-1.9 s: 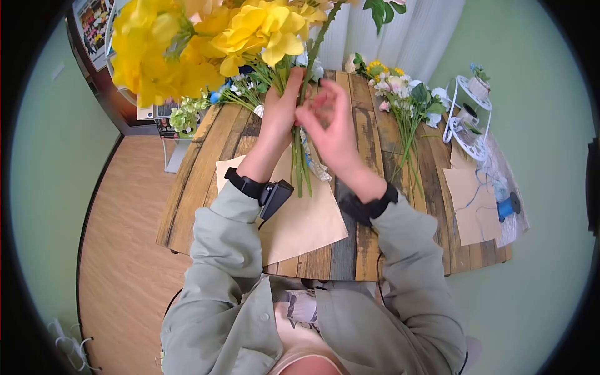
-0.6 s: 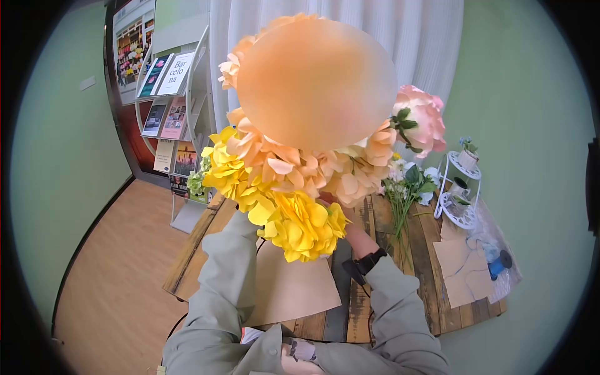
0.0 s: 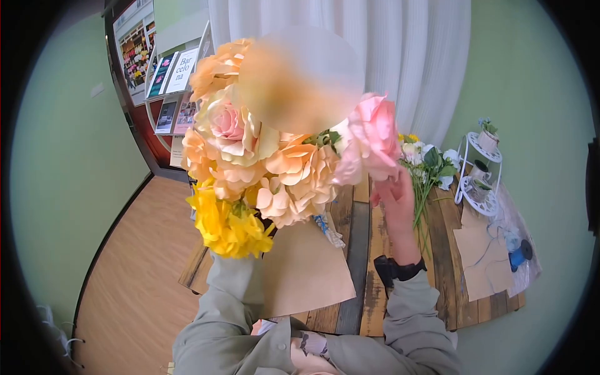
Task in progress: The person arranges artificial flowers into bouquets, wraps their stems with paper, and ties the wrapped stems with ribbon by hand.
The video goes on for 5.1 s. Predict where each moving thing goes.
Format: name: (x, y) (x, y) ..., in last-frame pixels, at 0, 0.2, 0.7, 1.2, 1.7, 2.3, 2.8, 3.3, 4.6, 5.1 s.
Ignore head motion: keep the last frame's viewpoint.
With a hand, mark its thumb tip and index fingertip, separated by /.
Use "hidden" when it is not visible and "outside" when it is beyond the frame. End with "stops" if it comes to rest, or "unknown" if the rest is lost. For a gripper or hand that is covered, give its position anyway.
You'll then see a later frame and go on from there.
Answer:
yellow and peach flower bouquet: (277, 155) (293, 161) (307, 172) (311, 178) (272, 136) (205, 110) (277, 115) (249, 126) (177, 151) (180, 149)
yellow sunflower stem: (394, 139) (394, 139) (394, 139) (394, 139) (394, 139) (394, 139) (394, 139) (394, 139) (406, 96) (362, 183)
left hand: (259, 208)/(254, 216) (266, 208)/(259, 216) (286, 208)/(278, 214) (277, 235)/(268, 241) (305, 177)/(295, 184) (286, 122)/(273, 139) (310, 151)/(307, 170) (295, 160)/(286, 181) (206, 146)/(205, 171) (212, 148)/(208, 173)
right hand: (376, 184)/(384, 164) (382, 205)/(422, 155) (416, 181)/(423, 172) (405, 198)/(417, 192) (419, 184)/(424, 170) (333, 203)/(341, 184) (310, 220)/(316, 220) (339, 206)/(342, 206) (431, 194)/(428, 196) (376, 241)/(376, 247)

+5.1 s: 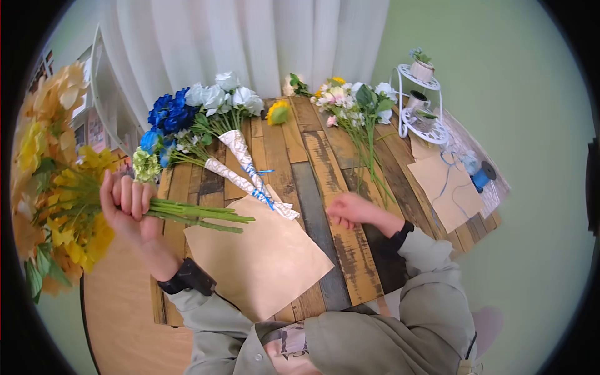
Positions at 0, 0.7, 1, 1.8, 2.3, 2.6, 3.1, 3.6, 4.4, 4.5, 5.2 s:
yellow and peach flower bouquet: (75, 192) (81, 198) (75, 208) (81, 213) (79, 209) (111, 148) (101, 159) (105, 149) (93, 160) (80, 165) (78, 194)
small white blossom sprig: hidden (351, 124) (371, 118) (333, 150) (322, 119) (207, 113) (172, 137) (179, 147) (172, 154) (194, 150) (279, 163)
left hand: (107, 172)/(115, 204) (102, 175)/(110, 206) (93, 182)/(101, 213) (95, 183)/(102, 214) (102, 178)/(108, 197) (184, 144)/(204, 132) (183, 144)/(195, 138) (187, 144)/(197, 140) (172, 145)/(182, 136) (160, 146)/(172, 134) (122, 163)/(134, 143)
right hand: (331, 202)/(334, 208) (360, 155)/(365, 155) (381, 143)/(386, 148) (351, 180)/(358, 182) (347, 154)/(348, 158) (266, 169)/(262, 176) (252, 205)/(252, 225) (254, 208)/(257, 226) (260, 214)/(265, 228) (289, 179)/(286, 194) (325, 173)/(333, 174)

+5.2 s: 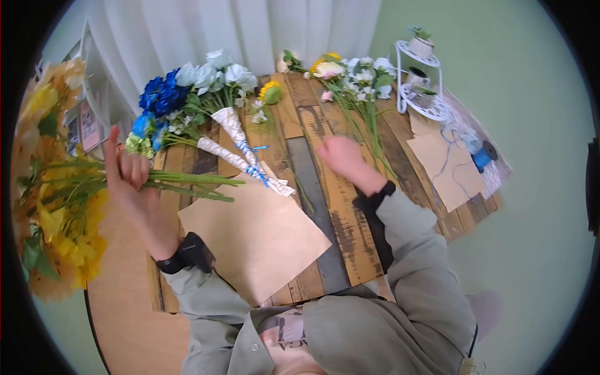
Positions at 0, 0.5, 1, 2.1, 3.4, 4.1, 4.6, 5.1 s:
yellow and peach flower bouquet: (66, 183) (72, 183) (71, 192) (72, 188) (155, 101) (166, 122) (152, 116) (140, 111)
yellow sunflower stem: (280, 114) (280, 114) (280, 114) (280, 114) (218, 104) (230, 108) (214, 109) (197, 105)
small white blossom sprig: (366, 98) (386, 94) (335, 100) (307, 119) (209, 106) (227, 112) (210, 115) (204, 109)
left hand: (107, 146)/(119, 125) (100, 150)/(107, 132) (99, 154)/(102, 136) (113, 149)/(118, 129) (246, 128)/(248, 129) (248, 125)/(254, 128) (235, 126)/(244, 128) (233, 124)/(238, 119)
right hand: (321, 148)/(329, 148) (399, 126)/(400, 131) (341, 142)/(343, 148) (319, 159)/(325, 158) (272, 157)/(260, 168) (272, 155)/(267, 170) (267, 165)/(265, 179) (270, 160)/(278, 162)

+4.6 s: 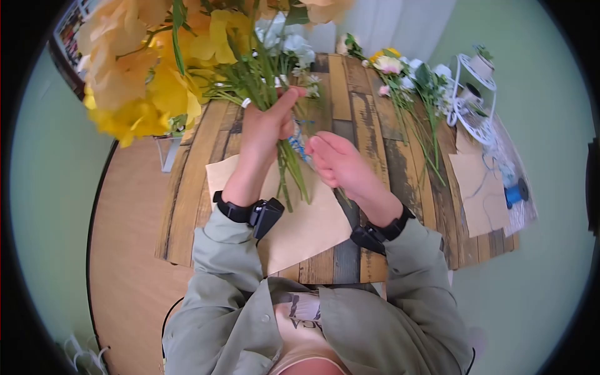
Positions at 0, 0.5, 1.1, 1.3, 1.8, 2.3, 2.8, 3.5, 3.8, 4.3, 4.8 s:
yellow and peach flower bouquet: (206, 61) (194, 53) (150, 80) (119, 89) (139, 79) (132, 91) (136, 84) (129, 96) (138, 82) (132, 92) (124, 103)
yellow sunflower stem: (272, 70) (256, 61) (277, 46) (311, 19) (345, 28) (324, 27) (272, 34) (213, 58) (220, 61) (207, 39) (201, 51)
small white blossom sprig: (275, 70) (261, 64) (288, 53) (316, 26) (347, 30) (327, 31) (269, 37) (216, 62) (224, 64) (213, 47) (209, 52)
left hand: (293, 90)/(301, 95) (291, 88)/(296, 85) (230, 73)/(239, 66) (204, 74)/(212, 66) (210, 74)/(216, 69) (208, 73)/(206, 84) (221, 74)/(230, 71) (217, 72)/(221, 75) (223, 74)/(225, 81) (233, 84)/(232, 68) (222, 71)/(219, 73)
right hand: (315, 138)/(310, 152) (320, 134)/(326, 138) (355, 116)/(363, 120) (369, 104)/(375, 110) (390, 101)/(396, 107) (384, 101)/(389, 96) (342, 120)/(331, 125) (308, 147)/(304, 141) (310, 144)/(310, 135) (302, 158)/(291, 170) (304, 150)/(302, 142)

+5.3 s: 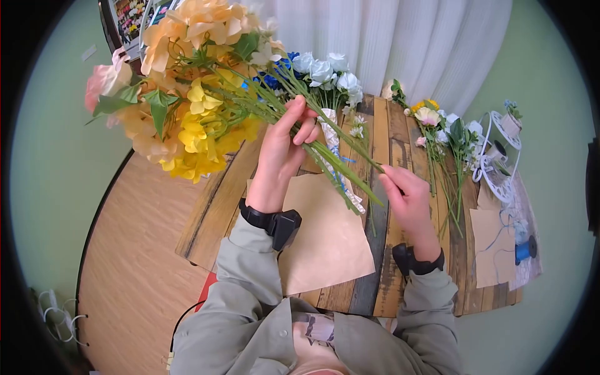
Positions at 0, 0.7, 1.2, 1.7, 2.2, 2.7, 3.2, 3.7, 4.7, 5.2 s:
yellow and peach flower bouquet: (206, 94) (207, 95) (194, 107) (214, 121) (246, 96) (241, 102) (257, 93) (265, 85) (195, 109) (155, 120)
yellow sunflower stem: (295, 86) (348, 48) (291, 87) (294, 81) (303, 62) (278, 70) (276, 71) (284, 40) (387, 60) (365, 141)
small white blossom sprig: (298, 89) (361, 57) (300, 97) (299, 96) (308, 80) (298, 83) (304, 90) (510, 81) (405, 77) (373, 143)
left hand: (294, 97)/(304, 105) (276, 95)/(286, 96) (278, 95)/(281, 88) (279, 100)/(282, 97) (318, 113)/(320, 107) (321, 109)/(320, 110) (331, 116)/(329, 118) (313, 112)/(320, 110) (240, 95)/(244, 77) (193, 97)/(201, 77)
right hand: (384, 177)/(385, 166) (410, 160)/(407, 153) (390, 167)/(388, 157) (385, 171)/(382, 164) (371, 177)/(372, 167) (376, 172)/(370, 170) (374, 176)/(373, 173) (474, 153)/(468, 149) (416, 156)/(406, 152) (371, 188)/(375, 191)

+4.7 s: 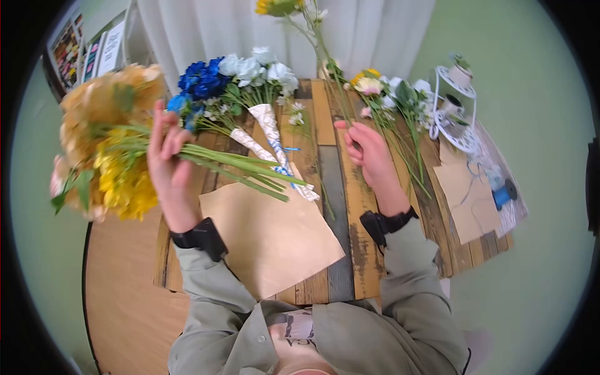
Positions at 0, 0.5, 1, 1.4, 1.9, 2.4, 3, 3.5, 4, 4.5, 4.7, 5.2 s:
yellow and peach flower bouquet: (122, 145) (90, 168) (100, 164) (95, 167) (98, 160) (96, 162) (95, 169) (96, 166) (95, 164) (95, 162) (89, 164) (99, 140)
yellow sunflower stem: (305, 39) (305, 126) (307, 121) stops
small white blossom sprig: (323, 52) (311, 126) (318, 125) stops
yellow sunflower stem: (372, 76) (372, 76) (372, 76) (374, 77) (389, 78) (354, 71) (329, 104) (320, 96) stops
pale peach rose stem with bud: (335, 73) (335, 73) (335, 73) (335, 73) (335, 73) (335, 73) (335, 73) (337, 75) (351, 65) (330, 106) (325, 92) (344, 18)
left hand: (157, 120)/(160, 101) (116, 135)/(120, 114) (116, 136)/(118, 116) (117, 135)/(119, 116) (122, 135)/(124, 115) (128, 133)/(130, 111) (115, 137)/(117, 118) (120, 133)/(123, 115) (119, 133)/(122, 112) (124, 132)/(124, 110) (136, 126)/(136, 108) (178, 110)/(190, 100)
right hand: (351, 129)/(340, 128) (320, 172)/(325, 174) (409, 161)/(415, 158) (414, 156)/(420, 156) (430, 126)/(429, 127) (380, 157)/(377, 159) (368, 162)/(368, 164) (383, 158)/(390, 155) (387, 140)/(381, 142) (329, 188)/(335, 194) (336, 179)/(344, 182) (346, 152)/(347, 143)

